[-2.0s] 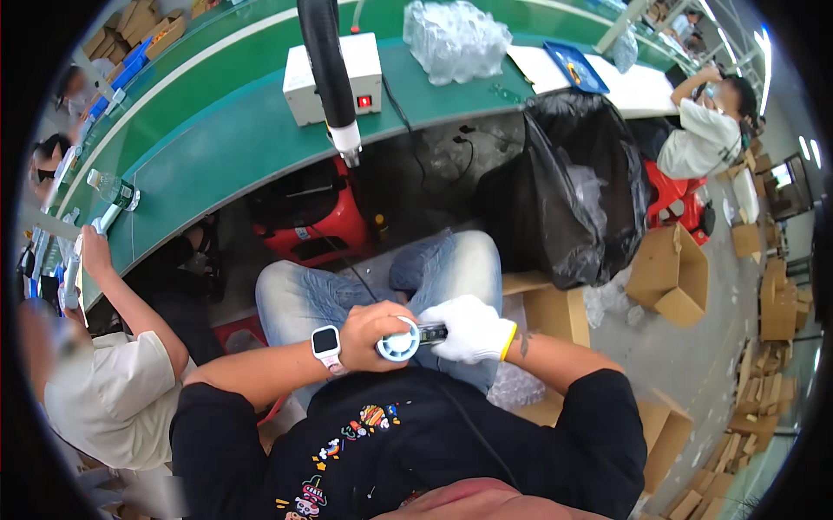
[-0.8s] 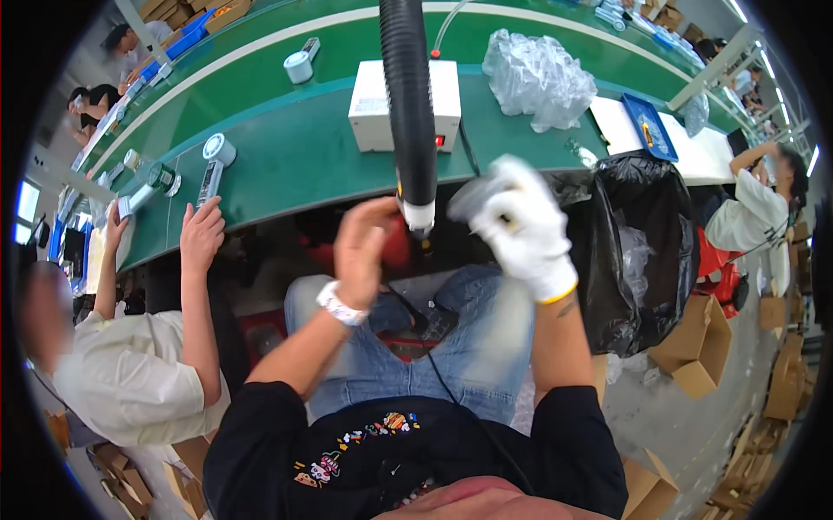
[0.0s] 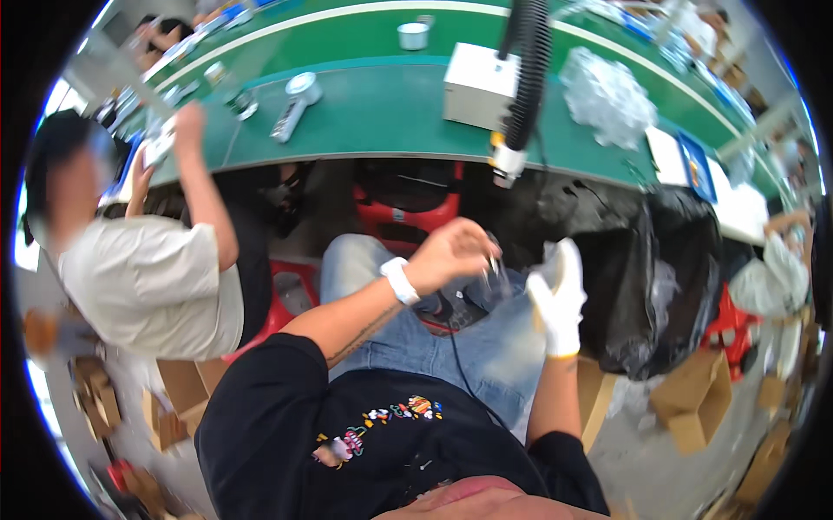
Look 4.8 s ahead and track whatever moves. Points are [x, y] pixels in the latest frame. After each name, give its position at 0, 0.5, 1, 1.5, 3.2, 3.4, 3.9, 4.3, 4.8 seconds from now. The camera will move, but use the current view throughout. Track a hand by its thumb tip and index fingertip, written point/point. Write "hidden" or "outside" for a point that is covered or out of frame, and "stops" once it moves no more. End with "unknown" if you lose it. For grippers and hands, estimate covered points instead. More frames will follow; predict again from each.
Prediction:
light blue handheld fan: [297, 101] [295, 91] [475, 194] [469, 242] [406, 156] [383, 38] [431, 33] stops
clear plastic fan cover: hidden hidden hidden hidden hidden hidden [536, 195] [466, 220] [476, 268]
left hand: [480, 257]/[481, 237] [305, 104]/[286, 103] [465, 183]/[482, 185] [490, 281]/[488, 236] [369, 208]/[355, 175] [382, 49]/[355, 38] [413, 133]/[419, 124] [443, 213]/[471, 210] [482, 259]/[484, 248]
right hand: [531, 276]/[560, 246] [477, 302]/[482, 278] [477, 281]/[505, 253] [467, 310]/[492, 271] [539, 229]/[545, 208] [617, 133]/[631, 125] [549, 216]/[558, 212] [454, 238]/[479, 203] [485, 276]/[493, 258]

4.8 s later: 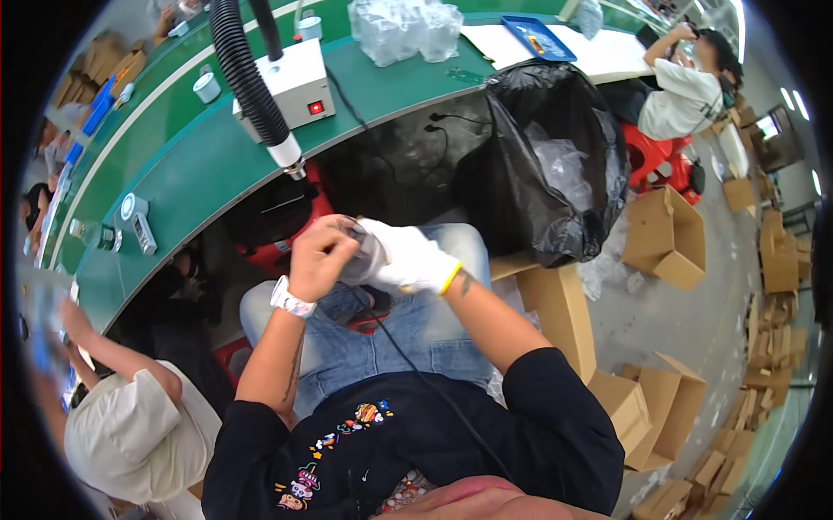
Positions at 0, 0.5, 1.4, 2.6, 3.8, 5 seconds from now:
light blue handheld fan: [135, 218] [135, 218] [333, 202] [321, 271] [207, 85] [232, 69]
clear plastic fan cover: [361, 255] [365, 272] [383, 261] [361, 265] hidden hidden
left hand: [359, 245]/[356, 232] [360, 264]/[345, 239] [346, 199]/[356, 191] [317, 273]/[302, 230] [208, 100]/[186, 95] [377, 271]/[364, 247]
right hand: [373, 257]/[373, 235] [373, 305]/[368, 259] [378, 281]/[380, 247] [386, 288]/[370, 226] [404, 63]/[412, 59] [444, 247]/[438, 236]

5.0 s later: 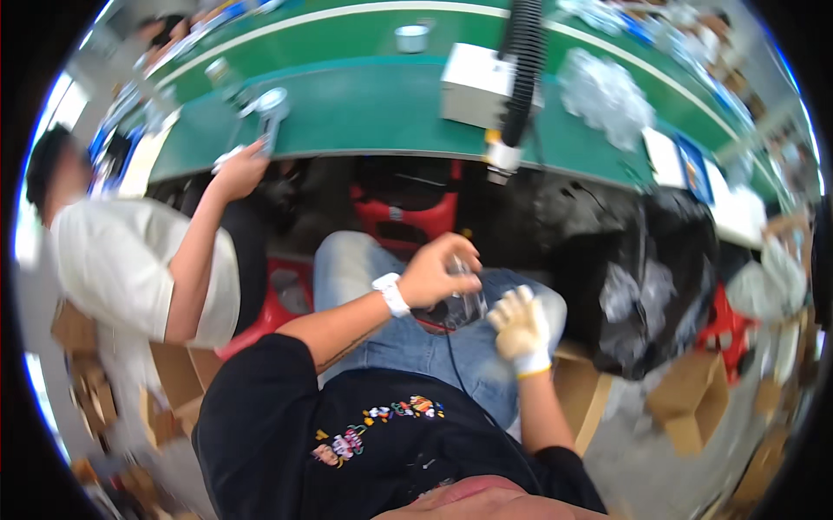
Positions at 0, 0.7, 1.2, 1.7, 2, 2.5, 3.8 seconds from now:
light blue handheld fan: [271, 114] [339, 93] [470, 210] [452, 235] [451, 232] [444, 294] [443, 27]
clear plastic fan cover: [465, 286] [488, 257] [484, 285] [458, 273] [463, 261] [467, 305] hidden
left hand: [473, 286]/[473, 259] [349, 116]/[331, 83] [479, 195]/[472, 176] [445, 238]/[431, 203] [419, 215]/[420, 184] [438, 310]/[445, 283] [403, 78]/[404, 64]
right hand: [529, 297]/[528, 285] [472, 280]/[481, 254] [476, 302]/[492, 270] [457, 272]/[466, 235] [471, 279]/[477, 232] [467, 334]/[460, 285] [577, 107]/[587, 105]

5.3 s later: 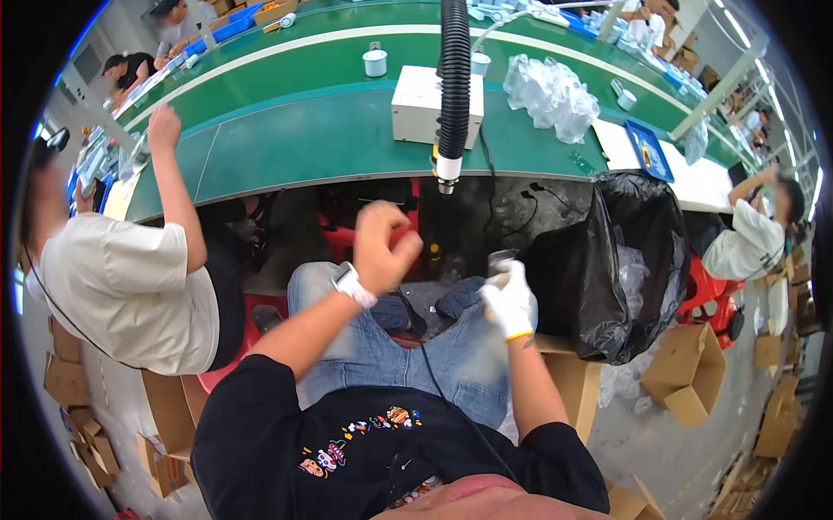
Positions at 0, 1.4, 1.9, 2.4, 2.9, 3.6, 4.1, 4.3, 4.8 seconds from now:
light blue handheld fan: hidden hidden hidden hidden hidden hidden [167, 190] [167, 190] [244, 206]
clear plastic fan cover: [501, 264] [534, 263] [518, 261] [519, 264] [518, 265] [526, 265] [514, 262] [521, 262] [524, 261]
left hand: [408, 234]/[398, 219] [330, 138]/[310, 122] [327, 141]/[308, 125] unknown
right hand: [486, 285]/[500, 270] [518, 274]/[539, 264] [512, 275]/[529, 259] [511, 281]/[526, 267] [512, 278]/[522, 273] [516, 277]/[525, 272] [507, 275]/[518, 271] stops

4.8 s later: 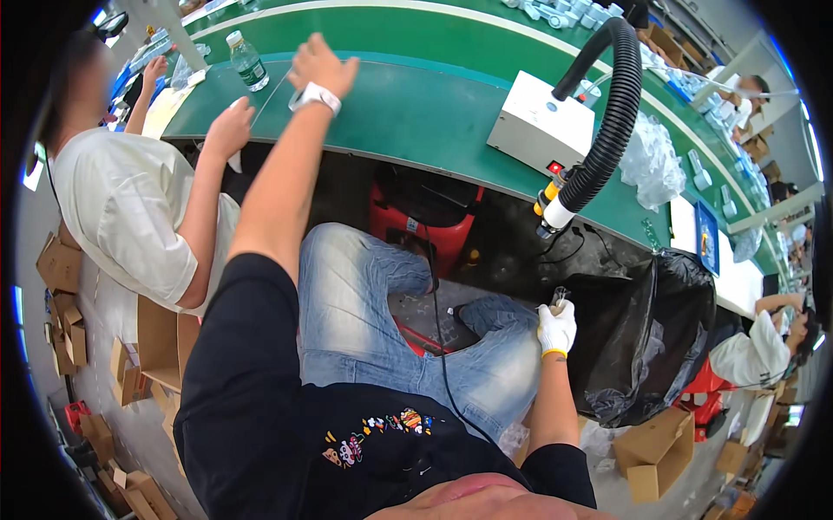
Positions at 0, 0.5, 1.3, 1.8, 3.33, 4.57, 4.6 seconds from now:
light blue handheld fan: [294, 160] [477, 269] [433, 255] [487, 312] [478, 372] [512, 315] [492, 281]
clear plastic fan cover: [560, 299] [564, 297] [432, 298] hidden [462, 374] hidden hidden
left hand: [348, 64]/[315, 40] [467, 224]/[479, 208] [426, 229]/[401, 201] [442, 255]/[446, 226] [434, 384]/[457, 359] [389, 290]/[387, 254] [372, 259]/[368, 227]
right hand: [543, 306]/[556, 303] [548, 302]/[566, 299] [420, 313]/[449, 272] [492, 309]/[453, 296] [452, 386]/[452, 369] [520, 328]/[529, 307] [548, 318]/[559, 307]

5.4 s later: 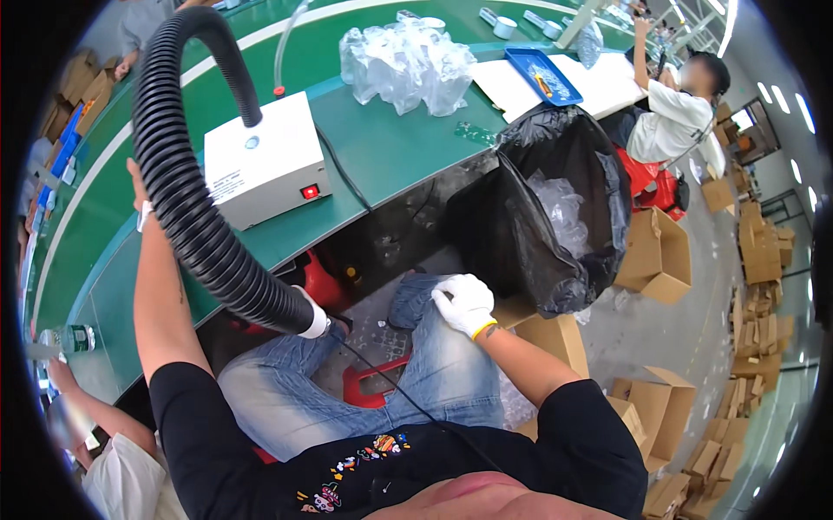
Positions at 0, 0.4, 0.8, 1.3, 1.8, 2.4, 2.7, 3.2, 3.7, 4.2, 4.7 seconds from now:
light blue handheld fan: [198, 319] [137, 232] [137, 232] [137, 232] [137, 232] [137, 232] hidden hidden hidden hidden hidden
left hand: [153, 161]/[142, 159] [197, 205]/[175, 192] unknown

